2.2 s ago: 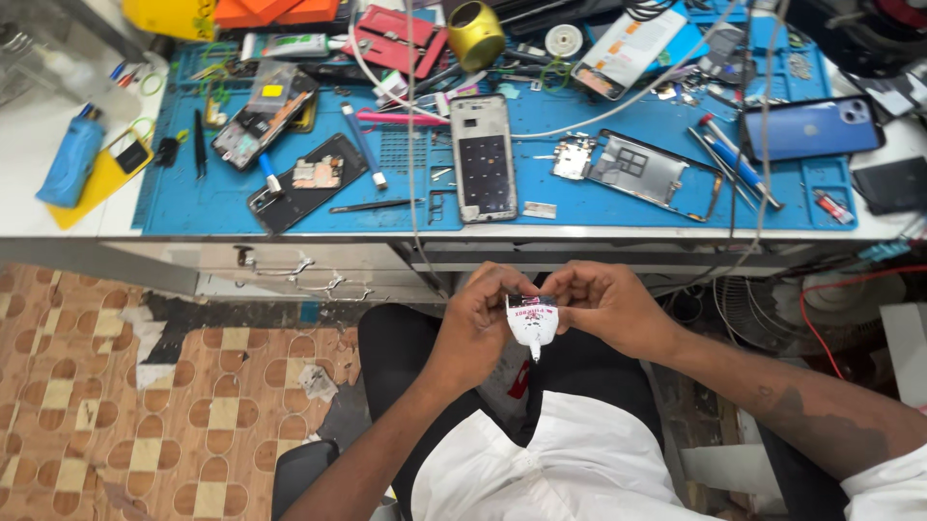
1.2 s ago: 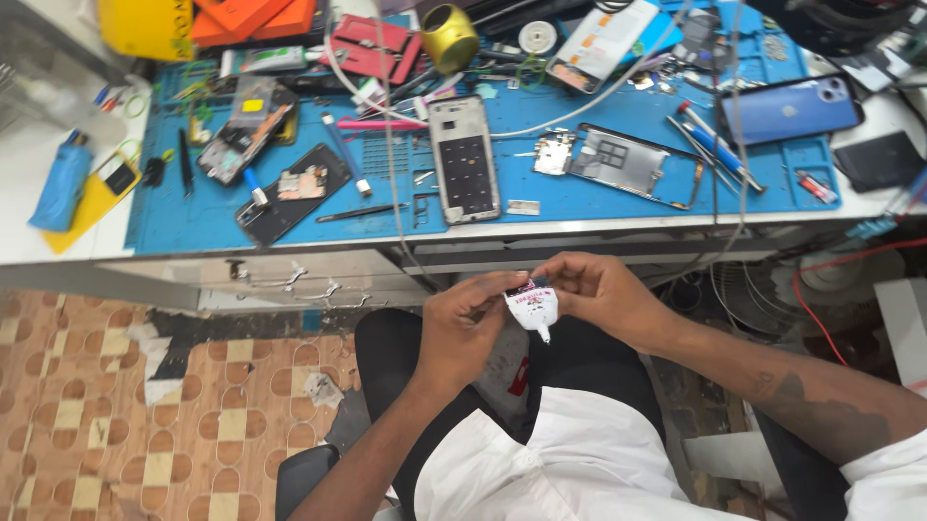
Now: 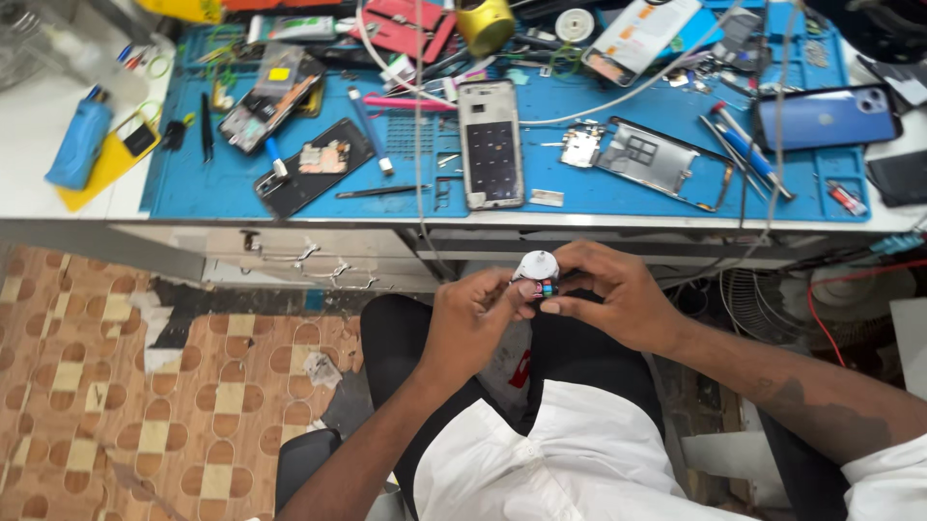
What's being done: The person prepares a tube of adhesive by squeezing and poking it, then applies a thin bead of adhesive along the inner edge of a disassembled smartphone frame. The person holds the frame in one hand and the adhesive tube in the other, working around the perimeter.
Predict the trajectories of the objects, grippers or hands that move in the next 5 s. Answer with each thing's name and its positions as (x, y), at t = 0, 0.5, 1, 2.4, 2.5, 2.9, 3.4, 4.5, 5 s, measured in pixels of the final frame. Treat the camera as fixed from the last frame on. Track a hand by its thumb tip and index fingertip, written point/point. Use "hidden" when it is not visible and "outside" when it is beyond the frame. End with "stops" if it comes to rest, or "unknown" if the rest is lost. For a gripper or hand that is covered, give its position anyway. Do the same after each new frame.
white adhesive tube with black label: (536, 275) (592, 274) (570, 275) (533, 278) (539, 274) (578, 294) stops
left hand: (533, 290)/(534, 281) (591, 300)/(590, 257) (566, 296)/(563, 271) (532, 298)/(528, 275) (539, 295)/(532, 269) (550, 300)/(552, 283) (547, 305)/(543, 293) (526, 287)/(516, 287) (527, 290)/(517, 307)
right hand: (554, 305)/(541, 268) (607, 291)/(595, 282) (587, 294)/(574, 259) (549, 295)/(535, 273) (552, 289)/(538, 268) (582, 292)/(560, 283) (584, 287)/(562, 283) (586, 280)/(564, 274) (586, 279)/(564, 273)

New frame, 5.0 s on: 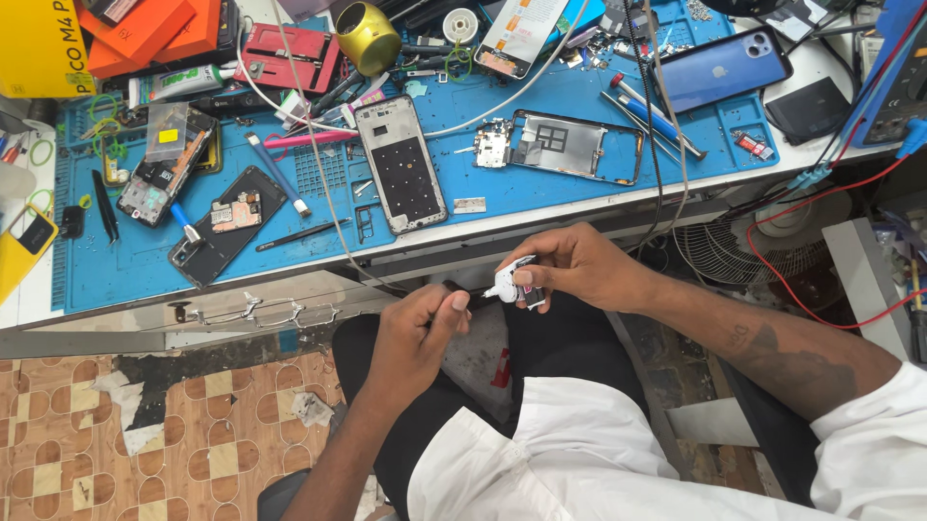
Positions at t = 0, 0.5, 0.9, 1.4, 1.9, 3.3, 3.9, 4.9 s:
white adhesive tube with black label: (516, 284) (511, 289) (501, 301) (481, 294) (521, 282) (460, 292) (461, 297) hidden
left hand: (465, 298)/(462, 316) (481, 311)/(471, 299) (465, 328)/(459, 320) (424, 306)/(418, 302) (464, 286)/(457, 283) (454, 312)/(450, 292) (454, 318)/(451, 295) unknown
right hand: (520, 275)/(500, 272) (514, 284)/(496, 282) (512, 299)/(491, 291) (529, 291)/(500, 285) (560, 276)/(533, 271) (473, 308)/(462, 291) (477, 314)/(467, 300) outside

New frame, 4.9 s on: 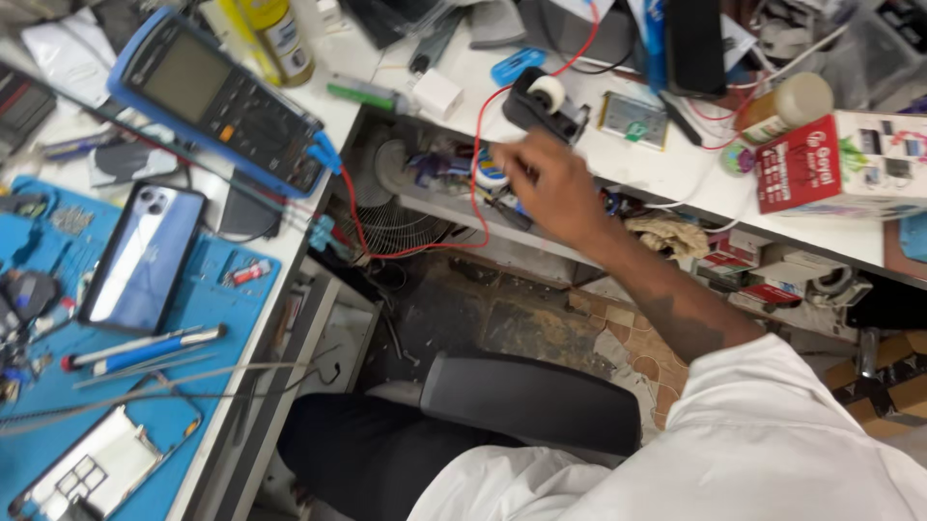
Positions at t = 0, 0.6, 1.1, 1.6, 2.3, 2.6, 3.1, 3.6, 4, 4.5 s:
red and blue multimeter probe: hidden outside (410, 45) hidden outside outside outside outside outside outside
right hand: (502, 168)/(500, 158) outside (455, 31)/(446, 23) (383, 444)/(318, 473) (377, 467)/(320, 491) (377, 466)/(320, 490) (380, 469)/(321, 488) (384, 475)/(323, 497) (390, 480)/(326, 496) (380, 462)/(312, 486)

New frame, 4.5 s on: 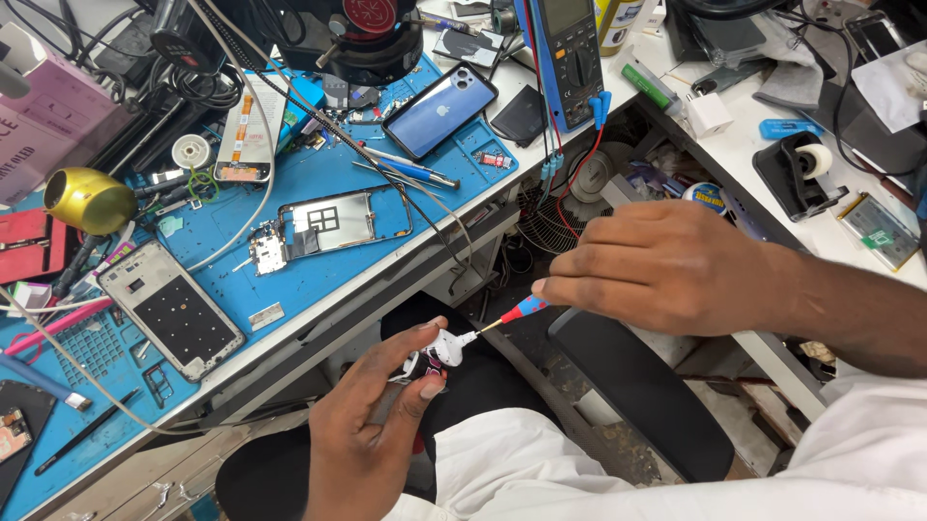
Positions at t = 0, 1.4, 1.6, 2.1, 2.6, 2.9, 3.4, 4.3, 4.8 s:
white adhesive tube with black label: (433, 357) (334, 371) (324, 388) (311, 426) (268, 442) (268, 444) (265, 452) (264, 455) (283, 455)
red and blue multimeter probe: (533, 304) hidden hidden (629, 143) hidden hidden hidden hidden hidden
left hand: (436, 380)/(427, 331) (329, 385)/(331, 348) (319, 393)/(319, 362) (295, 436)/(305, 400) (273, 469)/(262, 438) (268, 469)/(265, 445) (264, 477)/(262, 447) (265, 480)/(269, 453) (287, 481)/(267, 455)
right hand: (582, 303)/(543, 279) (693, 95)/(699, 80) (689, 100)/(696, 84) (348, 467)/(300, 399) (285, 452)/(264, 436) (283, 452)/(269, 442) (281, 461)/(274, 451) (278, 466)/(278, 456) (300, 475)/(300, 456)

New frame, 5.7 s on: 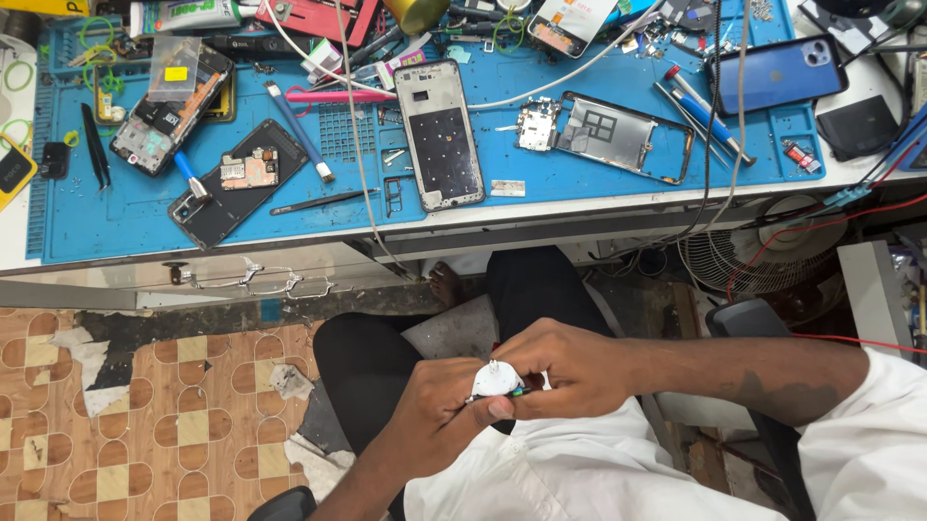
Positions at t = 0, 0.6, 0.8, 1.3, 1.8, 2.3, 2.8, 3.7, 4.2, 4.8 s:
white adhesive tube with black label: (497, 382) (497, 388) (495, 379) (481, 311) (587, 187) (580, 185) (574, 212) outside outside outside
silver phone frame with black panel: (439, 135) (439, 135) (439, 135) (439, 135) (439, 135) (436, 130) (289, 319) outside outside outside
left hand: (508, 404)/(497, 402) (505, 412)/(506, 421) (498, 400)/(508, 401) (480, 348)/(488, 356) (451, 195)/(405, 163) (438, 141)/(420, 112) (279, 335)/(286, 234) outside outside outside
right hand: (505, 411)/(501, 405) (507, 421)/(523, 406) (500, 407)/(514, 395) (495, 323)/(487, 301) (581, 205)/(579, 183) (567, 201)/(568, 178) (583, 232)/(551, 186) outside outside outside

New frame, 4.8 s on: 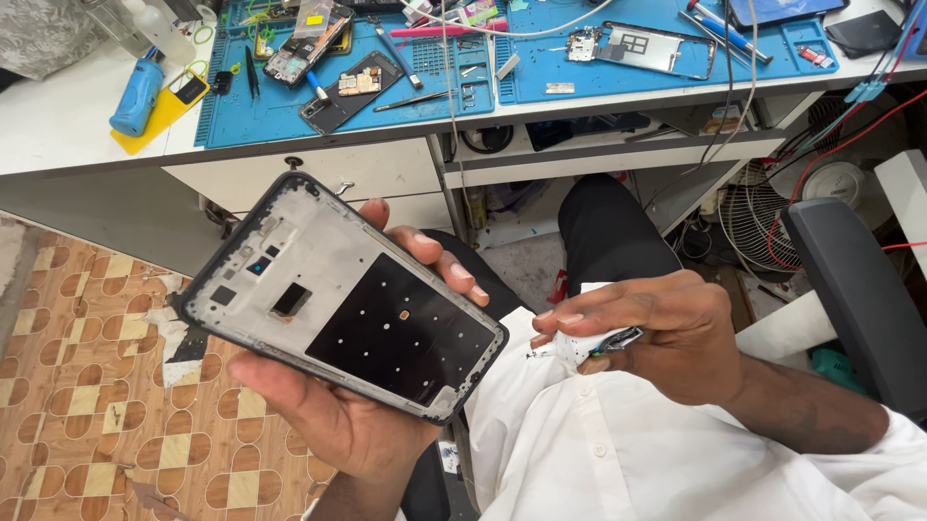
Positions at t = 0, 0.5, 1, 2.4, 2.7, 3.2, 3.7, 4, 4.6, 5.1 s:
white adhesive tube with black label: (591, 344) (583, 349) (581, 350) (560, 368) (560, 369) (562, 364) (560, 366) (564, 363) stops
silver phone frame with black panel: (342, 298) (344, 298) (347, 297) (356, 338) (354, 339) (347, 339) (342, 347) stops
left hand: (204, 373)/(376, 230) (209, 378)/(375, 234) (218, 379)/(375, 234) (273, 455)/(379, 238) (271, 457)/(374, 238) (258, 456)/(365, 245) (244, 476)/(366, 266) (238, 471)/(370, 272) (238, 472)/(367, 276) (234, 471)/(364, 279)
right hand: (582, 370)/(567, 327) (579, 366)/(565, 329) (579, 365)/(566, 328) (557, 387)/(543, 342) (556, 385)/(544, 343) (555, 382)/(547, 340) (554, 377)/(547, 343) (555, 381)/(551, 343) (557, 378)/(553, 339) (557, 377)/(555, 335)

